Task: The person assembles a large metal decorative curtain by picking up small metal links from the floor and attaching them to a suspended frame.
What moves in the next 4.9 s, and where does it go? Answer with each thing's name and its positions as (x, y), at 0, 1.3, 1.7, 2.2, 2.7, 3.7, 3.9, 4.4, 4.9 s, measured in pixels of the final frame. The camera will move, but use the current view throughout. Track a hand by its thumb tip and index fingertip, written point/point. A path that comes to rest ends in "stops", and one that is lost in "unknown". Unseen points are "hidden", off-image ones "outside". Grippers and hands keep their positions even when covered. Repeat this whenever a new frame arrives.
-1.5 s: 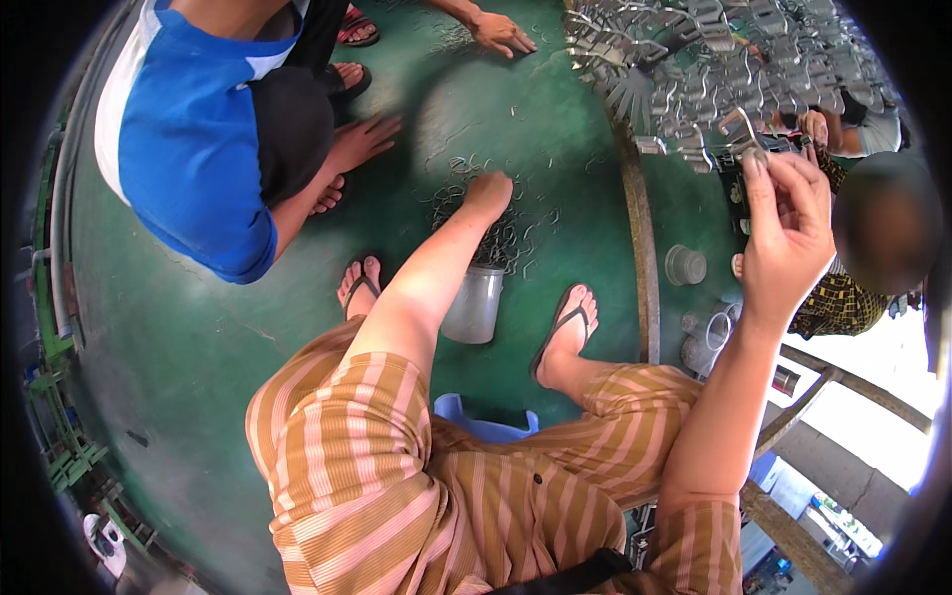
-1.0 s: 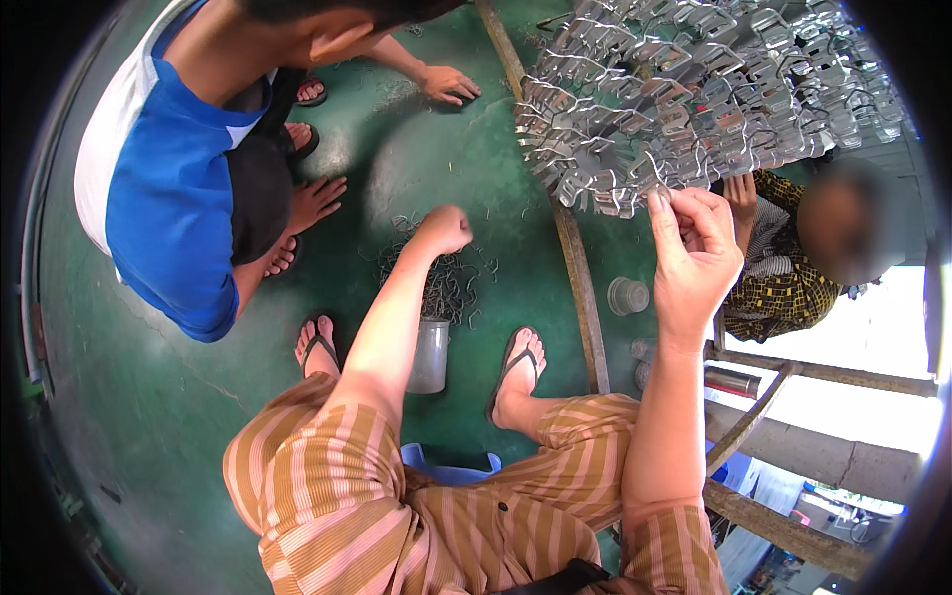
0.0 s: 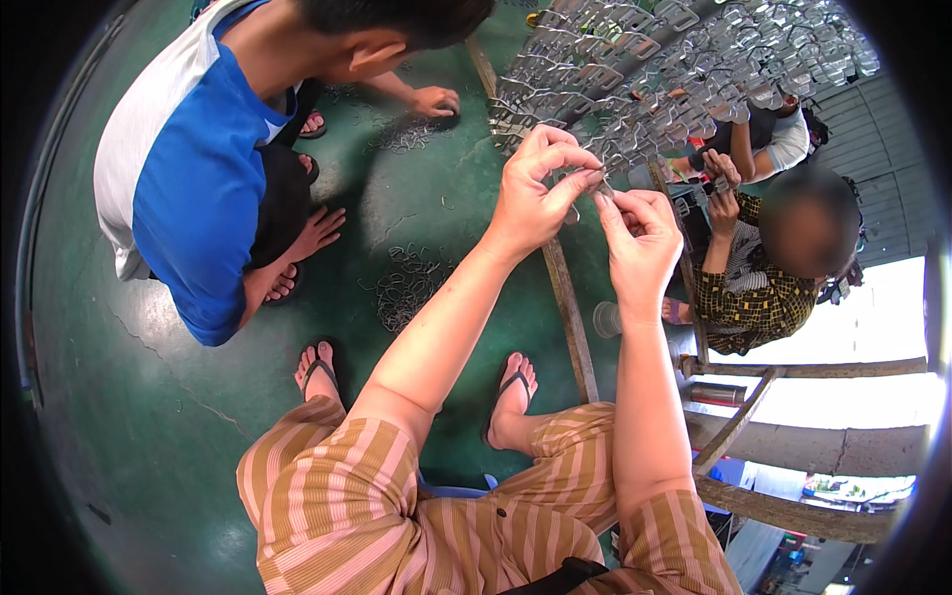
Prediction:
curtain of linked metal buckles: (677, 77) (687, 73) (674, 65) (668, 100) (654, 120) (609, 147) (608, 147) (600, 151) (611, 132)
small bent wire hook: (577, 205) (630, 160) (603, 154) hidden hidden hidden hidden hidden hidden
left hand: (594, 177)/(593, 166) (614, 168)/(617, 160) (591, 155)/(591, 149) (467, 204)/(465, 204) (437, 263)/(433, 262) (476, 290)/(475, 288) (466, 270)/(466, 269) (392, 256)/(388, 255) (394, 257)/(389, 257)
right hand: (602, 200)/(610, 194) (647, 179)/(644, 194) (621, 165)/(625, 181) (556, 230)/(571, 221) (565, 216)/(563, 220) (559, 208)/(557, 214) stops

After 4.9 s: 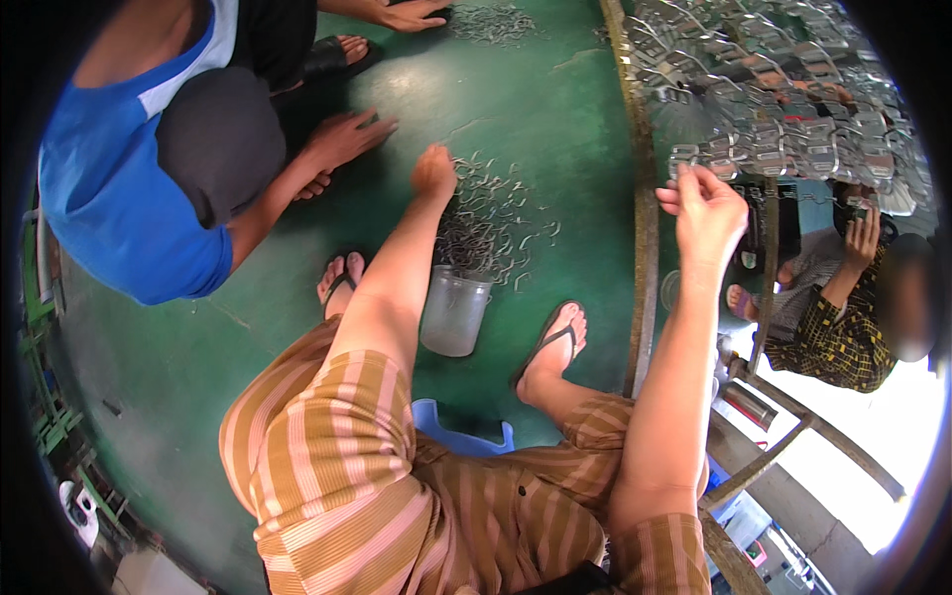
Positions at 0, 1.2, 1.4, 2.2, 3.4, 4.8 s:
curtain of linked metal buckles: (771, 97) (815, 104) (819, 101) (754, 104) (747, 124) (742, 132)
small bent wire hook: (449, 146) (655, 158) (653, 145) hidden hidden hidden
left hand: (454, 161)/(447, 159) (644, 163)/(647, 155) (642, 151)/(645, 142) (490, 137)/(493, 133) (490, 237)/(486, 223) (494, 263)/(491, 260)
right hand: (682, 163)/(679, 165) (671, 157)/(675, 161) (675, 141)/(678, 149) (666, 123)/(671, 131) (667, 137)/(672, 151) (671, 140)/(678, 151)

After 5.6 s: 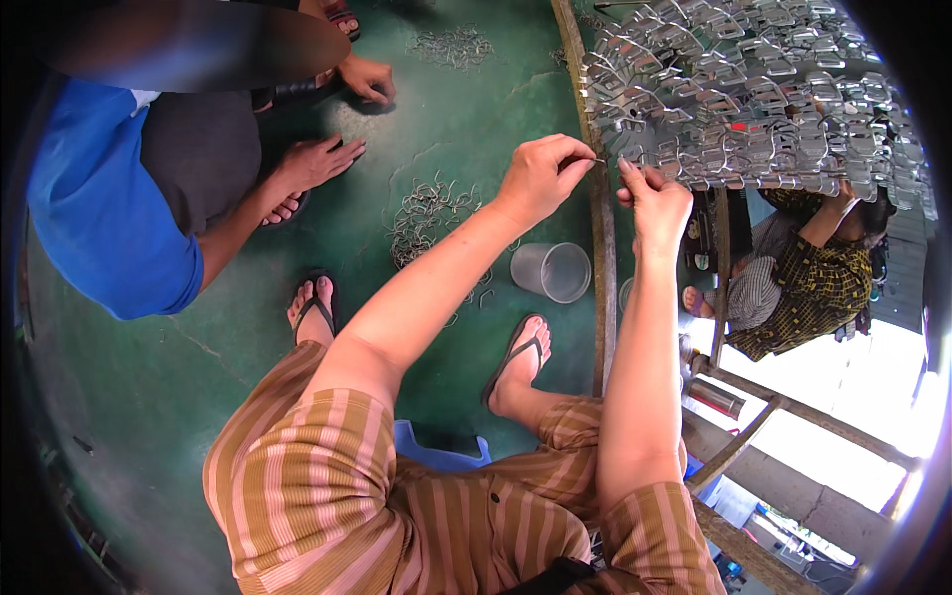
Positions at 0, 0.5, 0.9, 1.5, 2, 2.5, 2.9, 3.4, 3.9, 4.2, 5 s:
curtain of linked metal buckles: (747, 98) (753, 98) (763, 110) (765, 91) (770, 86) (769, 96) (774, 88) (773, 88) (776, 98) (779, 99) (785, 96)
small bent wire hook: (601, 162) (610, 159) (607, 150) (606, 131) (612, 150) (578, 140) (604, 149) (606, 154) (615, 164) stops
left hand: (589, 165)/(589, 158) (601, 165)/(599, 160) (598, 147)/(600, 139) (597, 137)/(601, 129) (603, 154)/(605, 146) (573, 144)/(570, 151) (597, 139)/(602, 152) (601, 145)/(606, 159) (614, 161)/(609, 168) stops
right hand: (624, 162)/(626, 172) (616, 160)/(617, 171) (611, 170)/(605, 174) (608, 131)/(612, 139) (621, 145)/(619, 151) (620, 157)/(623, 163) (627, 150)/(631, 155) (625, 153)/(629, 156) (626, 165)/(630, 171) stops

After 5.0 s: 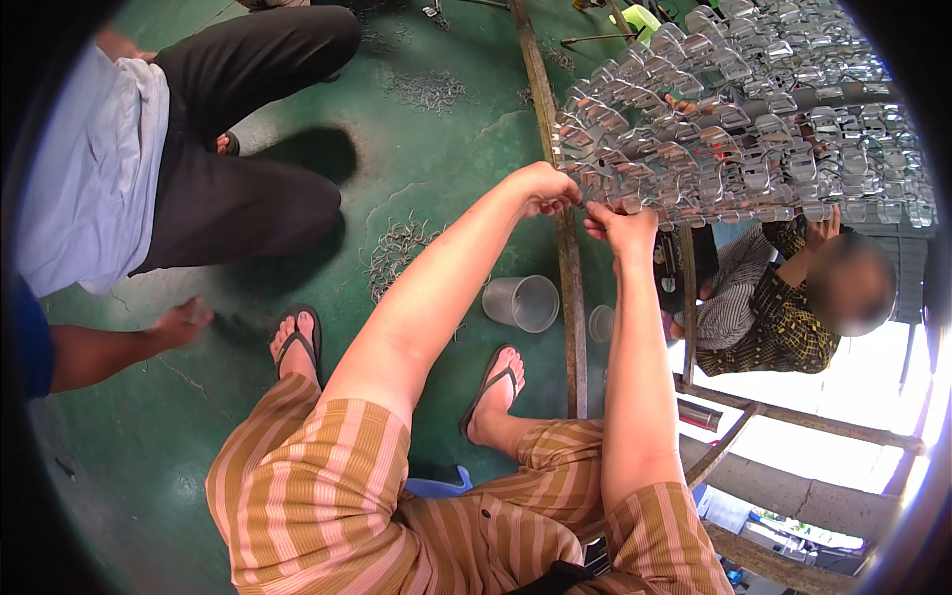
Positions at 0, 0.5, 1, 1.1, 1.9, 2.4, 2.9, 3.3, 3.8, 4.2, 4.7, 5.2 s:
left hand: (580, 199)/(573, 199) (581, 203)/(577, 204) (583, 207)/(579, 210) (581, 207)/(578, 210) (580, 212)/(577, 208) (567, 214)/(560, 207) (584, 175)/(569, 176) (586, 183)/(571, 181) (573, 209)/(565, 206) (519, 223)/(511, 220) (614, 222)/(612, 228) (610, 228)/(610, 237)
right hand: (591, 202)/(596, 206) (591, 204)/(597, 209) (593, 207)/(597, 214) (590, 207)/(594, 214) (596, 201)/(598, 213) (597, 206)/(597, 219) (588, 205)/(582, 219) (595, 205)/(592, 217) (627, 215)/(627, 222) (633, 202)/(631, 206) (625, 226)/(624, 229) (630, 225)/(641, 227)

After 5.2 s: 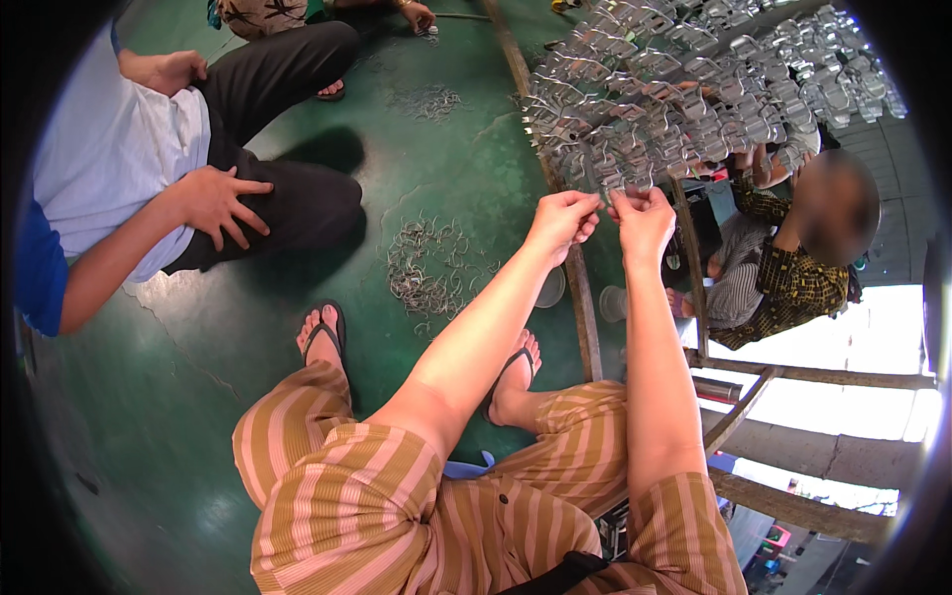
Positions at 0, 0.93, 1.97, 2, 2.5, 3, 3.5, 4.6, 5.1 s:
curtain of linked metal buckles: (702, 92) (659, 104) (649, 102) (648, 100) (671, 94) (671, 86) (673, 91) (668, 95) (648, 111)
small bent wire hook: hidden hidden hidden hidden hidden (498, 187) (599, 173) (602, 173) hidden
left hand: (597, 196)/(598, 205) (422, 240)/(419, 237) (412, 219)/(407, 218) (412, 220)/(408, 219) (422, 216)/(416, 217) (487, 188)/(487, 181) (588, 174)/(587, 170) (593, 178)/(591, 170) (392, 225)/(391, 223)
right hand: (614, 192)/(626, 194) (611, 180)/(618, 169) (619, 182)/(626, 170) (618, 181)/(625, 170) (620, 183)/(627, 171) (621, 181)/(629, 172) (612, 176)/(620, 165) (612, 169)/(618, 179) (619, 169)/(624, 176)

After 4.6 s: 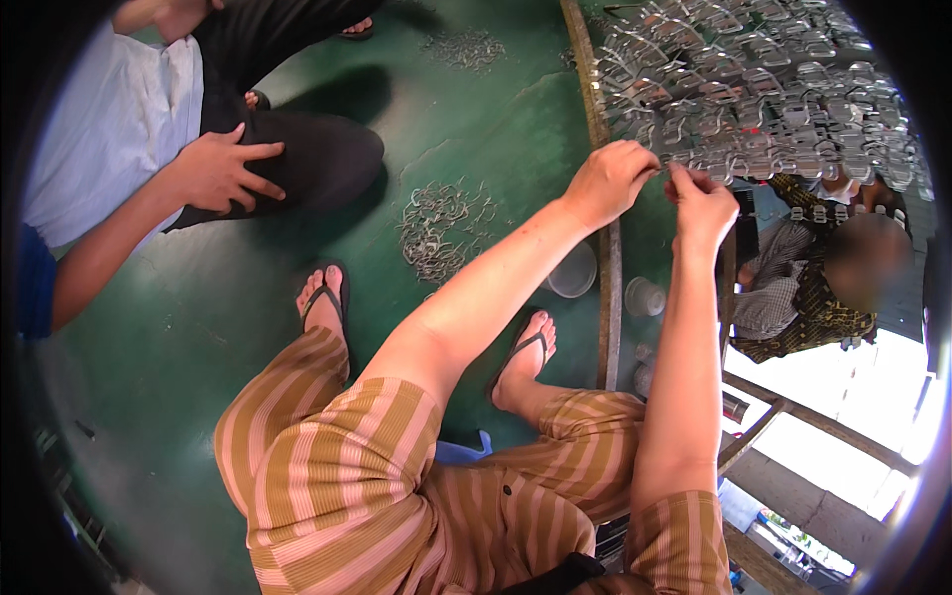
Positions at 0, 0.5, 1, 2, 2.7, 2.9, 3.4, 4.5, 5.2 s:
curtain of linked metal buckles: (751, 95) (725, 107) (710, 104) (727, 105) (756, 96) (761, 96) (765, 95) (770, 90) (778, 86)
small bent wire hook: hidden hidden hidden (402, 176) (607, 174) (640, 172) (643, 167) (639, 172) (649, 170)
left hand: (650, 170)/(649, 161) (413, 181)/(412, 178) (398, 196)/(393, 195) (397, 191)/(398, 195) (594, 178)/(593, 174) (627, 174)/(626, 169) (632, 169)/(630, 166) (633, 182)/(634, 174) (636, 178)/(638, 168)
right hand: (673, 162)/(676, 175) (681, 164)/(684, 173) (682, 164)/(686, 171) (677, 164)/(679, 174) (675, 165)/(676, 174) (670, 165)/(671, 172) (669, 163)/(672, 171) (645, 167)/(651, 173) (666, 159)/(675, 173)

